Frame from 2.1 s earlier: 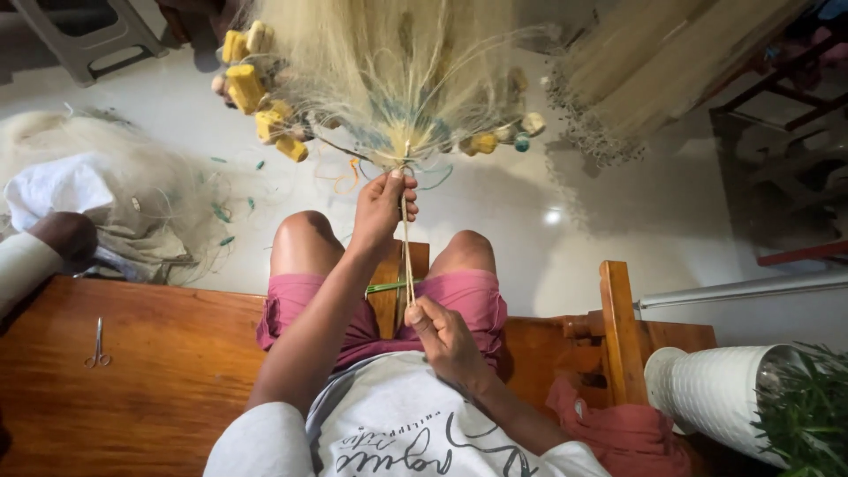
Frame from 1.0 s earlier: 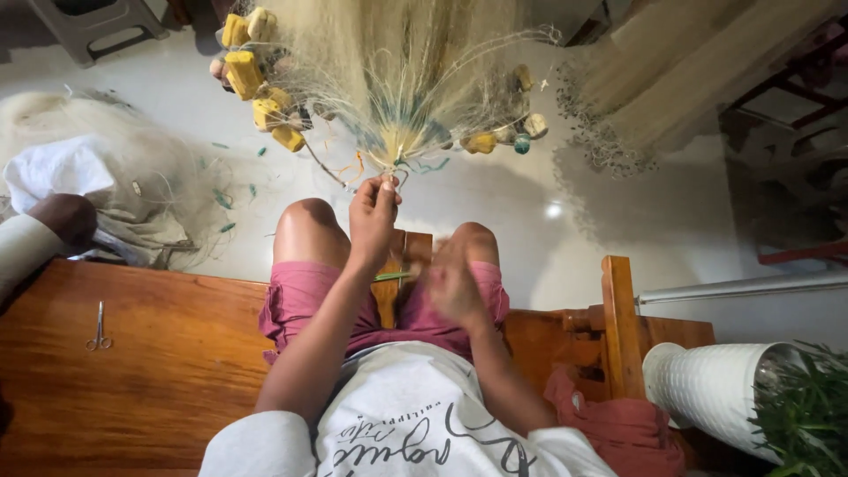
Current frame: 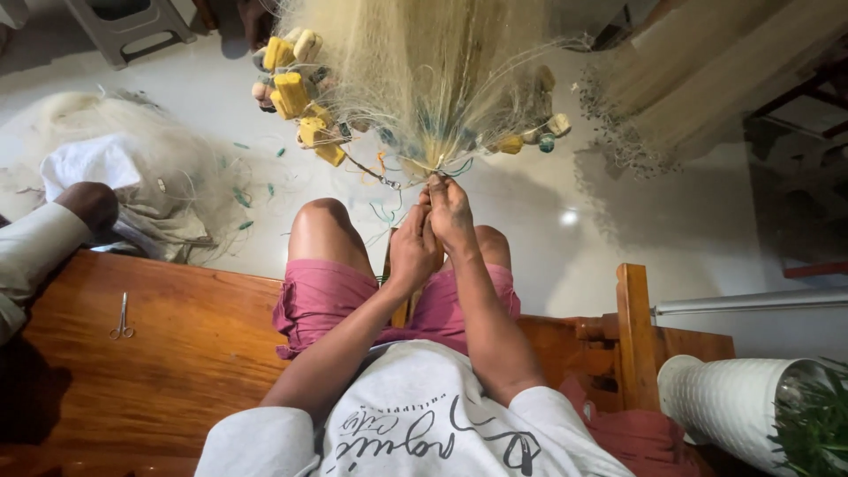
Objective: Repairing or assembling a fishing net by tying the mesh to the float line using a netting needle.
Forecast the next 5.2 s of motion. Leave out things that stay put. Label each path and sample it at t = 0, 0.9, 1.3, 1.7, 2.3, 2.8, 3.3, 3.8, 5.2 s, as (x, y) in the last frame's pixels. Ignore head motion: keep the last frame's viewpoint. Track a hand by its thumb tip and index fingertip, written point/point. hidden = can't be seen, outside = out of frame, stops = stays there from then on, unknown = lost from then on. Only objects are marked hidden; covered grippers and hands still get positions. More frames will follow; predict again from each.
pale mesh fishing net with floats: (421, 82) (474, 59) (446, 59) (390, 57) (359, 66) (384, 44) (375, 53) (338, 35) (405, 32)
left hand: (431, 217)/(437, 216) (358, 84)/(334, 59) (451, 45)/(414, 6) (459, 90)/(480, 73) (340, 127)/(327, 136) (362, 97)/(328, 84) (371, 134)/(370, 133) (281, 83)/(259, 70) (413, 80)/(417, 77)
right hand: (433, 177)/(421, 192) (534, 195)/(516, 202) (434, 228)/(424, 230) (389, 230)/(389, 230) (352, 248)/(342, 244) (458, 192)/(453, 186) (465, 42)/(490, 14) (576, 47)/(565, 44) (308, 49)/outside

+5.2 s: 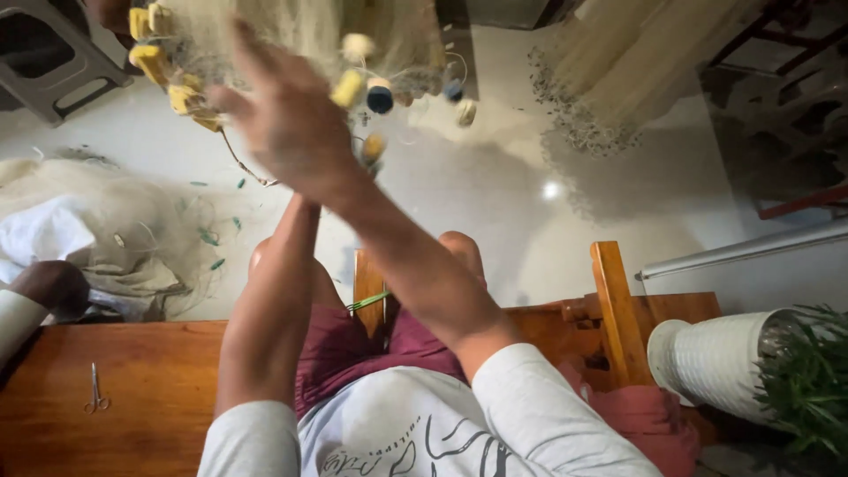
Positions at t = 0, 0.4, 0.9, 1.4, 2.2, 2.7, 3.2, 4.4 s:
pale mesh fishing net with floats: (318, 53) (304, 82) (237, 84) (233, 72) (257, 67) (268, 49) (239, 65) (266, 56)
left hand: (343, 97)/(347, 94) (283, 176)/(267, 151) (62, 137)/(136, 182) (121, 146)/(149, 153) (157, 163)/(159, 152) (203, 101)/(222, 80) (71, 61)/(89, 69) (102, 90)/(68, 83)
right hand: (210, 92)/(230, 9) (537, 113)/(522, 117) (441, 151)/(433, 128) (443, 101)/(449, 78) (259, 146)/(252, 135) (257, 173)/(242, 154) (366, 89)/(395, 71) (459, 134)/(463, 134)

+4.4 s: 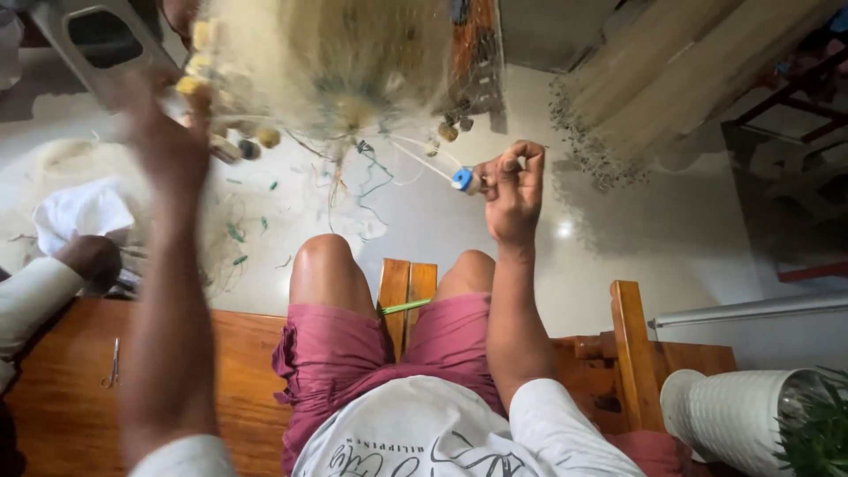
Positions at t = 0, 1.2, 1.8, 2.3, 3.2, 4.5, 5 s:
pale mesh fishing net with floats: (344, 73) (416, 77) (344, 81) (345, 78) (396, 61) (340, 55) (326, 56)
left hand: (195, 86)/(171, 78) (420, 180)/(438, 174) (409, 229)/(422, 226) (257, 210)/(267, 202) (386, 150)/(422, 136) (350, 117)/(353, 124) (350, 108)/(350, 104)
right hand: (505, 158)/(507, 160) (529, 173)/(529, 173) (490, 176)/(438, 157) (432, 188)/(420, 189) (350, 210)/(336, 201) (372, 166)/(366, 140) (406, 124)/(427, 101)

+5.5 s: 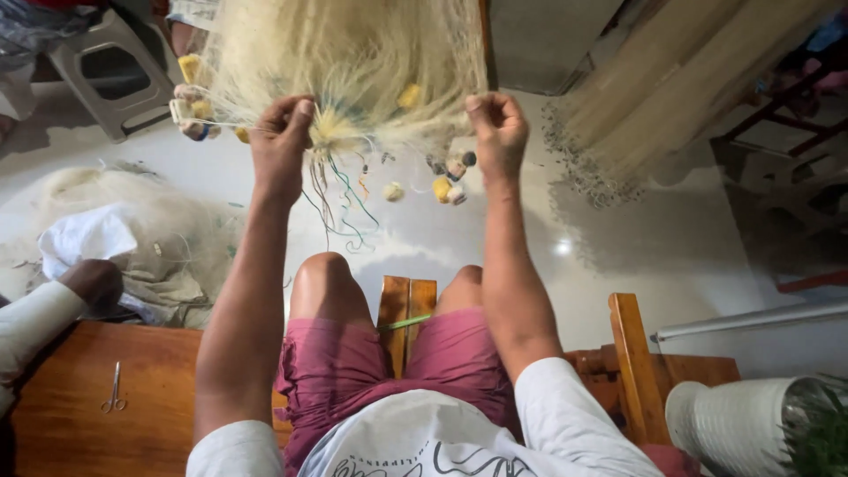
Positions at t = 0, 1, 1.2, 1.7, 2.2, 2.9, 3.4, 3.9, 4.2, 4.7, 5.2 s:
pale mesh fishing net with floats: (347, 77) (381, 88) (379, 85) (367, 89) (385, 86) (381, 91) (371, 88) (374, 81) (386, 74) (381, 70) (389, 69)
left hand: (309, 101)/(310, 97) (266, 125)/(279, 127) (258, 151)/(289, 163) (372, 123)/(380, 115) (362, 100)/(369, 100) (281, 88)/(281, 94) (365, 98)/(367, 109) (299, 103)/(279, 24) (348, 88)/(306, 14) (419, 84)/(419, 86) (291, 64)/(286, 76)
right hand: (470, 98)/(478, 102) (530, 114)/(537, 119) (524, 115)/(533, 115) (447, 115)/(454, 114) (514, 105)/(519, 104) (540, 108)/(542, 106) (489, 98)/(503, 127) (525, 91)/(522, 93) (484, 96)/(485, 100) (488, 84)/(490, 88) (546, 74)/(545, 81)

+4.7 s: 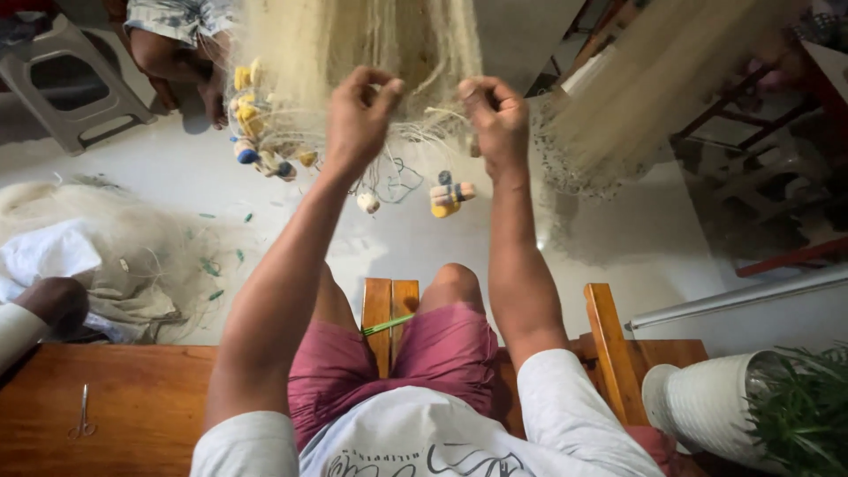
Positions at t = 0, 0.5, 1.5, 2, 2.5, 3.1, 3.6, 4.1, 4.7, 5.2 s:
pale mesh fishing net with floats: (358, 73) (366, 71) (374, 75) (369, 66) (370, 62) (367, 68) (343, 66) (329, 66) (367, 62) (379, 70)
left hand: (396, 86)/(396, 88) (266, 68)/(262, 79) (246, 59)/(257, 72) (371, 56)/(337, 25) (390, 86)/(382, 95) (257, 68)/(250, 76) (310, 107)/(238, 42) (405, 83)/(390, 70) (309, 68)/(305, 72) (226, 48)/(226, 61)
right hand: (463, 85)/(465, 88) (518, 75)/(517, 82) (524, 69)/(515, 76) (467, 77)/(471, 99) (476, 73)/(482, 85) (487, 79)/(494, 92) (444, 89)/(457, 104) (411, 75)/(424, 95) (469, 65)/(479, 82) (509, 70)/(513, 79)

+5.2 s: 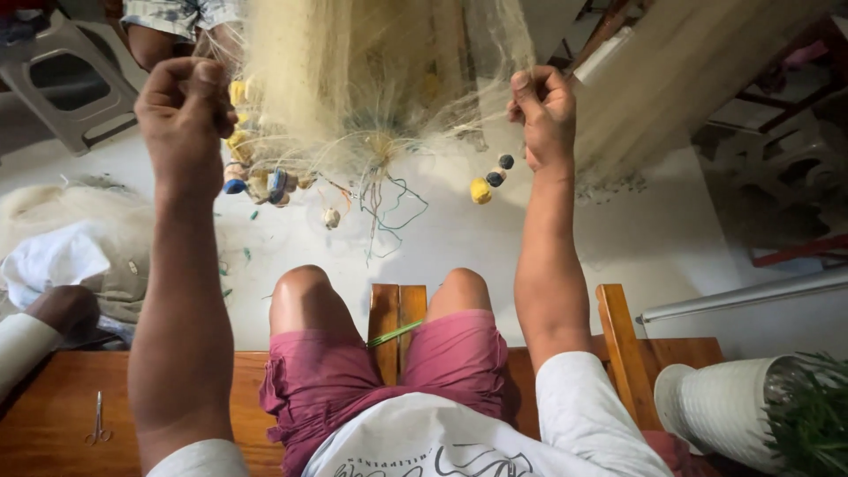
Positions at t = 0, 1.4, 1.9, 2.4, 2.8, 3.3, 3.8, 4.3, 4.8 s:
pale mesh fishing net with floats: (378, 80) (365, 75) (354, 78) (336, 80) (333, 73) (371, 71) (361, 72) (339, 76) (374, 65)
left hand: (212, 64)/(213, 77) (239, 80)/(233, 81) (302, 95)/(236, 41) (424, 123)/(401, 103) (380, 90)/(385, 101) (246, 82)/(248, 90) (262, 100)/(241, 69) (444, 122)/(417, 105) (299, 80)/(297, 89)
right hand: (517, 74)/(522, 83) (509, 74)/(509, 75) (472, 100)/(473, 101) (440, 98)/(442, 102) (436, 82)/(440, 90) (504, 71)/(507, 74) (491, 101)/(492, 109) (451, 101)/(451, 108) (493, 81)/(498, 84)

